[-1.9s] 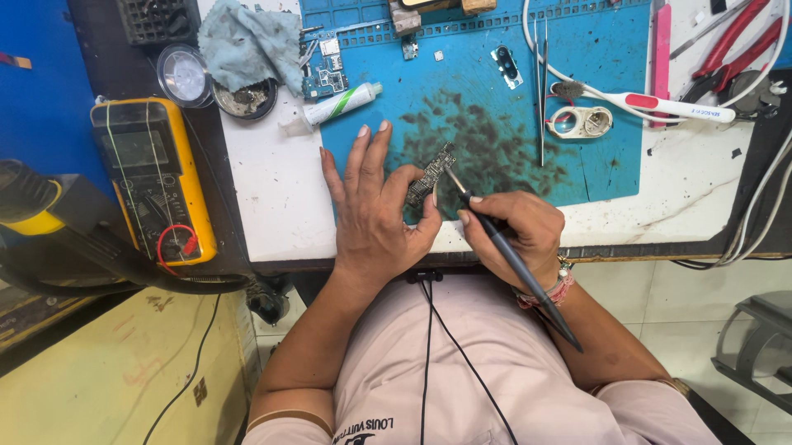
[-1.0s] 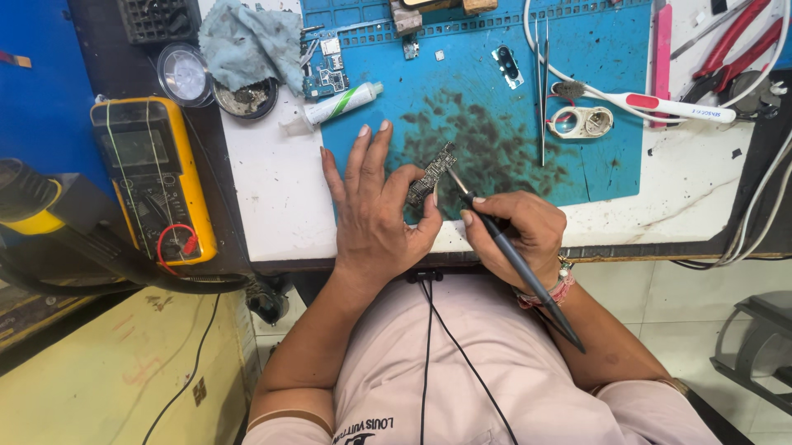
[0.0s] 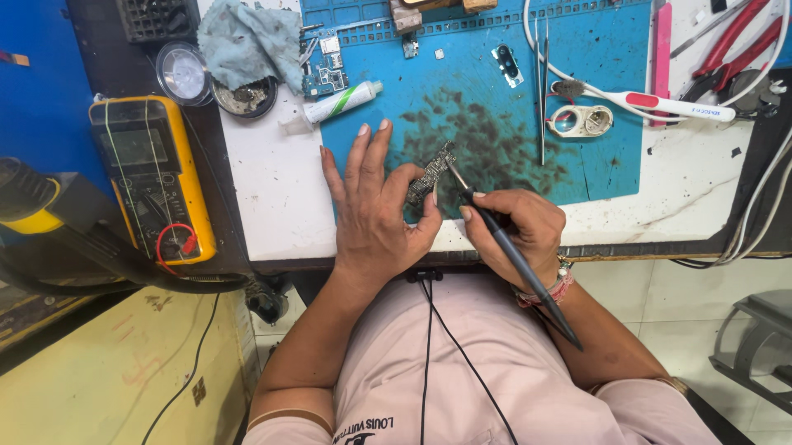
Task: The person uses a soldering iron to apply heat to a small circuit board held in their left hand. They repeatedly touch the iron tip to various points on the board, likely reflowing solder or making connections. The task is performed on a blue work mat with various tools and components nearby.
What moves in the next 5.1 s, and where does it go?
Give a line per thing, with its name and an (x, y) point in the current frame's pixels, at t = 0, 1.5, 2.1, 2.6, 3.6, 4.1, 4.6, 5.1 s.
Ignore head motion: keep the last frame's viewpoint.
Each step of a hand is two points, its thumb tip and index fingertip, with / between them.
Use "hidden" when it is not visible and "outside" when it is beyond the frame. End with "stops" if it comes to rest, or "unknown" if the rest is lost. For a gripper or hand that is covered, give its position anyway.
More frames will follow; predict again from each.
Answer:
black soldering iron: (502, 240) (500, 241) (501, 241) (499, 244) (526, 236) (550, 115) (579, 53) (537, 224)
small dark circuit board: (429, 174) (430, 175) (430, 175) (430, 175) (431, 172) (426, 176) (433, 174) (447, 179)
left hand: (431, 198)/(416, 176) (432, 198)/(416, 178) (433, 199)/(416, 177) (432, 198)/(417, 178) (430, 198)/(421, 162) (413, 204)/(435, 176) (459, 214)/(415, 172) (433, 218)/(415, 190)
right hand: (464, 211)/(479, 199) (463, 213)/(475, 200) (463, 213)/(477, 199) (463, 213)/(477, 199) (488, 194)/(503, 184) (494, 77)/(540, 48) (534, 9)/outside (506, 195)/(519, 173)

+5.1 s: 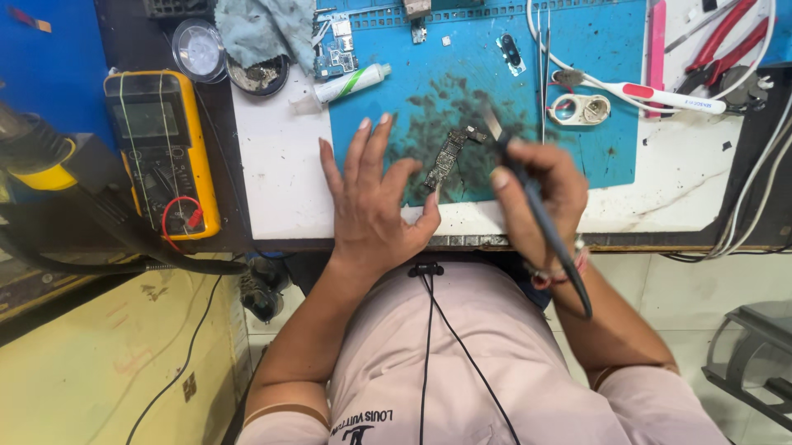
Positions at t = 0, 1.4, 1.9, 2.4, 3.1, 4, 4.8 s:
black soldering iron: (533, 201) (503, 228) stops
right hand: (504, 173)/(517, 151) (466, 198)/(481, 189) stops

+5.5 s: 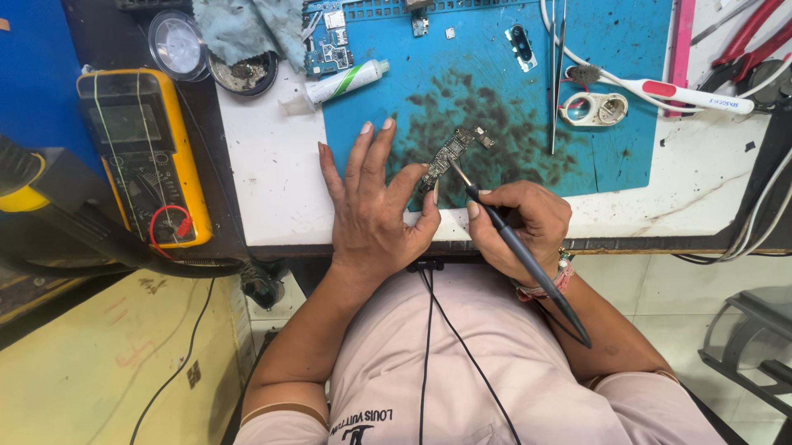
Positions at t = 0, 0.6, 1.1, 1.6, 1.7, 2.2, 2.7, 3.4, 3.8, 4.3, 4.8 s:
black soldering iron: (510, 237) (509, 238) (510, 237) (508, 238) (508, 237) (506, 237) (516, 237) (525, 234) (527, 234) (524, 238) (518, 238)
left hand: (432, 196)/(420, 173) (431, 195)/(420, 172) (431, 194)/(420, 171) (432, 196)/(420, 172) (432, 196)/(420, 172) (431, 196)/(420, 172) (431, 196)/(419, 172) (411, 172)/(415, 140) (423, 178)/(437, 143) (419, 178)/(431, 150) (428, 181)/(429, 163)

